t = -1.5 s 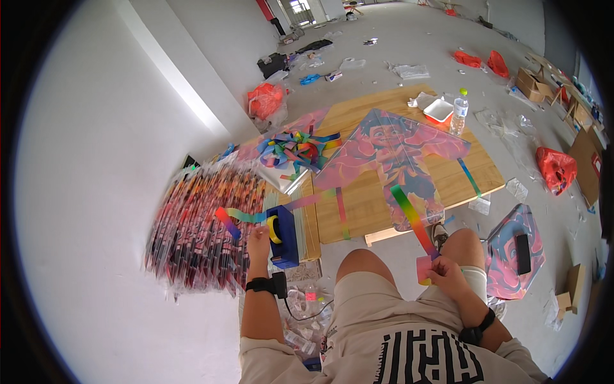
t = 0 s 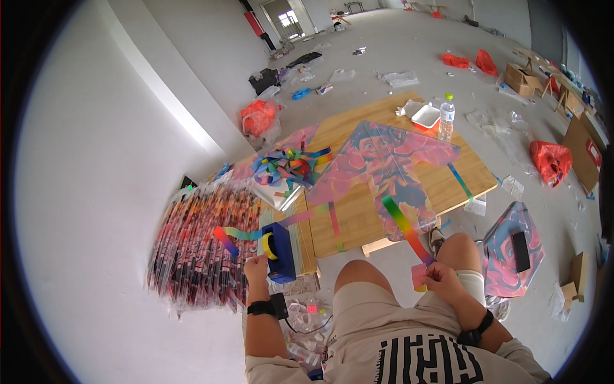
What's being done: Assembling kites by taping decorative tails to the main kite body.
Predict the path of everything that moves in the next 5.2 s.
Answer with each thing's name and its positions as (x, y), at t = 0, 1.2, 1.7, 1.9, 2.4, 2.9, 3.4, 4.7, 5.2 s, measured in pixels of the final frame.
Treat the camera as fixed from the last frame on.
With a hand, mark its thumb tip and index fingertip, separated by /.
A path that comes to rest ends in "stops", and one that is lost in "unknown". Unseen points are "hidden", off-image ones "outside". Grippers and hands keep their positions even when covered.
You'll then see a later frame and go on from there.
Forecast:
rainbow ribbon kite tail: (416, 244) (418, 246) (419, 246) (417, 246) (420, 249) (425, 255) stops
piece of clear tape: hidden hidden hidden (272, 284) (311, 289) (400, 295) (404, 295) (401, 282) (408, 282)
left hand: (264, 254)/(266, 259) (276, 290)/(278, 298) (281, 284)/(281, 294) (276, 286)/(271, 294) (318, 294)/(308, 293) (403, 300)/(395, 296) (402, 293)/(393, 289) (406, 290)/(402, 258) (410, 293)/(410, 266)
right hand: (423, 279)/(426, 278) (424, 281)/(427, 279) (423, 281)/(427, 279) (422, 281)/(425, 279) (415, 289)/(417, 283) (425, 303)/(424, 300) (427, 311)/(426, 303) (418, 300)/(416, 290) (422, 288)/(421, 282)

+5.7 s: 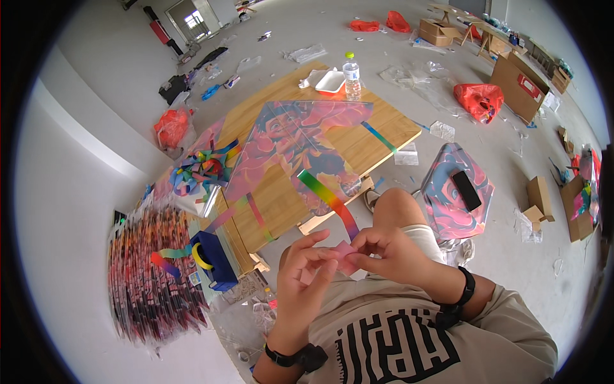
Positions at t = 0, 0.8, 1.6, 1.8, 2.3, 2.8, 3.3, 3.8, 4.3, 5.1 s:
rainbow ribbon kite tail: (350, 226) (349, 225) (350, 224) (349, 225) (351, 226) (350, 225) (351, 229) (352, 222) (353, 215) (352, 200)
piece of clear tape: (337, 252) (330, 253) (333, 252) (333, 255) (327, 256) (323, 256) (325, 261) (329, 262) (320, 251) (321, 227)
left hand: (334, 265)/(334, 255) (323, 257)/(330, 256) (333, 260)/(328, 244) (341, 266)/(327, 238) (320, 254)/(317, 244) (312, 261)/(315, 250) (316, 266)/(323, 255) (322, 266)/(320, 261) (314, 253)/(310, 250) (316, 236)/(317, 224)
right hand: (353, 261)/(349, 257) (353, 263)/(348, 258) (351, 265)/(350, 263) (350, 264)/(349, 262) (349, 276)/(350, 271) (352, 272)/(338, 249) (358, 272)/(344, 267) (360, 272)/(349, 252) (361, 275)/(345, 220) (352, 249)/(342, 223)

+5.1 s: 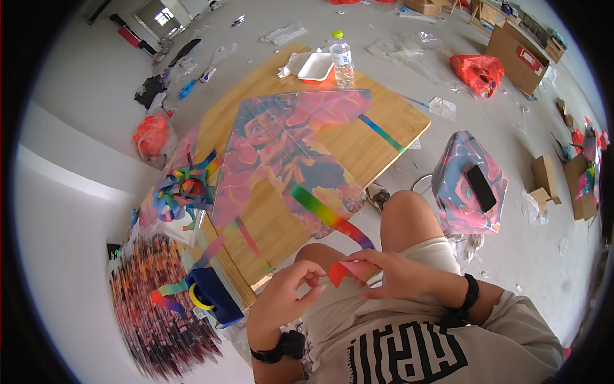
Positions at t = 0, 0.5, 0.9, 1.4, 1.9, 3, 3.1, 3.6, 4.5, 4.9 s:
rainbow ribbon kite tail: (361, 238) (344, 251) (366, 272) (437, 281) (364, 306) (368, 253) (367, 252) (369, 248) (364, 251) (364, 250)
piece of clear tape: (326, 276) hidden hidden hidden (342, 287) (352, 246) (353, 242) (360, 235) (356, 238) (354, 237)
left hand: (323, 289)/(321, 275) (339, 311)/(343, 283) (347, 267)/(351, 242) (359, 259)/(362, 246) (340, 294)/(334, 286) (304, 188)/(291, 170) (304, 180)/(290, 164) (300, 169)/(284, 153) (309, 150)/(298, 133) (310, 157)/(302, 142)
right hand: (365, 296)/(350, 266) (362, 301)/(354, 292) (418, 301)/(417, 300) (494, 282)/(497, 277) (361, 302)/(358, 298) (368, 255)/(369, 254) (368, 253)/(369, 252) (372, 251)/(372, 250) (366, 254)/(366, 254) (366, 252)/(366, 253)

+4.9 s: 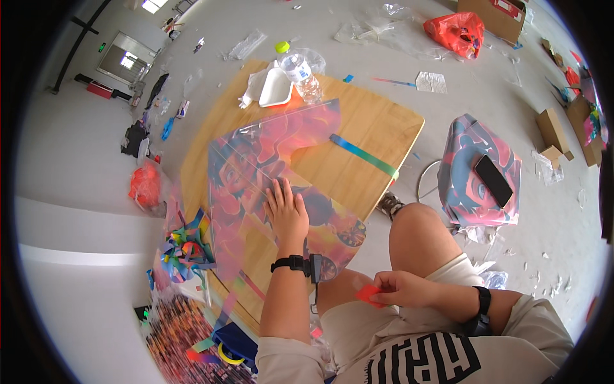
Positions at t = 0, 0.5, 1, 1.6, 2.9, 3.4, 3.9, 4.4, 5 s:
rainbow ribbon kite tail: (371, 296) (375, 295) (366, 293) (353, 282) (349, 266) (346, 252) stops
piece of clear tape: (359, 284) (365, 284) (357, 293) (334, 287) (332, 266) (328, 246) stops
left hand: (296, 196)/(283, 180) (276, 193)/(264, 179) (359, 295)/(354, 287) (333, 289)/(332, 284) (332, 265)/(327, 264) (326, 245)/(322, 245) stops
right hand: (374, 298)/(374, 298) (381, 298)/(381, 297) (369, 304)/(371, 301) (353, 293)/(354, 289) (358, 277)/(361, 274) (352, 258)/(354, 259) stops

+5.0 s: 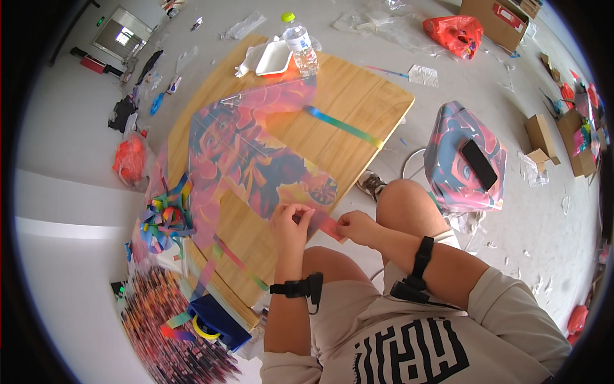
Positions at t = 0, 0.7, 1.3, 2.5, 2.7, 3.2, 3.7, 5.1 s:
left hand: (313, 211)/(307, 213) (320, 235)/(317, 212) (365, 268)/(361, 260) (369, 291)/(360, 279) (360, 273)/(354, 264) (357, 272)/(355, 266) (358, 281)/(358, 277) (363, 285)/(360, 282)
right hand: (337, 229)/(338, 231) (327, 230)/(333, 223) (355, 268)/(340, 263) (366, 287)/(353, 280) (364, 284)/(351, 275) (351, 281)/(339, 277) (360, 282)/(349, 278) (365, 283)/(354, 278)

